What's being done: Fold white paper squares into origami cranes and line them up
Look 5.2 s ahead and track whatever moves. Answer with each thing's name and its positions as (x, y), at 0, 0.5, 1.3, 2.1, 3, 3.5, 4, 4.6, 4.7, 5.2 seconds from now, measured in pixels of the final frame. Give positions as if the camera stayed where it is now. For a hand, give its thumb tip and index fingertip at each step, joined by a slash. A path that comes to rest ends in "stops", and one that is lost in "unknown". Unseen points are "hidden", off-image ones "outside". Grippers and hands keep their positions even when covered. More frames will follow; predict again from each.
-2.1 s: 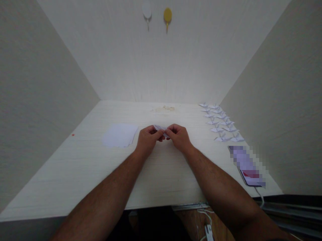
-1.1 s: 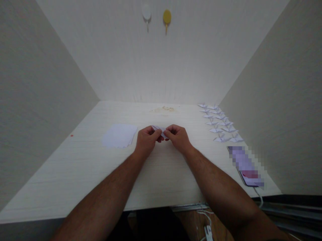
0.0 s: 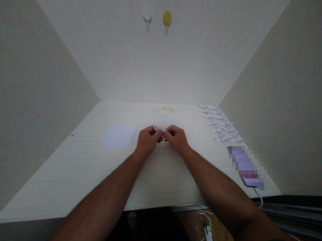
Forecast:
right hand: (164, 132)/(166, 135) (163, 132)/(166, 135) (162, 134)/(164, 137) (162, 133)/(164, 137) (163, 135)/(166, 138) (160, 134)/(163, 139) (161, 135)/(164, 140) (166, 133)/(162, 129) (165, 133)/(164, 126) (164, 132)/(165, 134)

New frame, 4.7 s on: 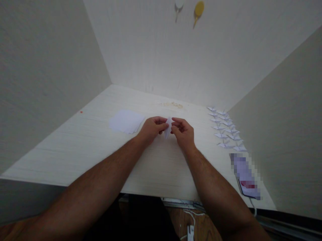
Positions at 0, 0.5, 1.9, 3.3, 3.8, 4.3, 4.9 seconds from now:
left hand: (170, 125)/(168, 122) (170, 127)/(168, 129) (171, 124)/(169, 128) (171, 126)/(170, 125) stops
right hand: (172, 126)/(172, 120) (171, 126)/(171, 128) (172, 129)/(167, 127) (170, 126)/(171, 127) stops

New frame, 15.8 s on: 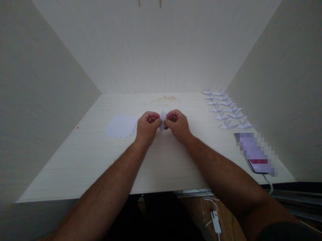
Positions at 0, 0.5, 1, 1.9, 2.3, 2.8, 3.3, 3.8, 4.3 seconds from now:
partly folded white paper crane: (163, 120) (162, 121) (163, 123) (163, 124) (164, 124) (165, 125) stops
left hand: (162, 120)/(159, 116) (164, 120)/(162, 120) (167, 120)/(163, 123) (169, 122)/(164, 125) (169, 121)/(165, 124) (169, 122)/(165, 124) (169, 124)/(165, 125) (171, 123)/(166, 126) (168, 126)/(165, 127)

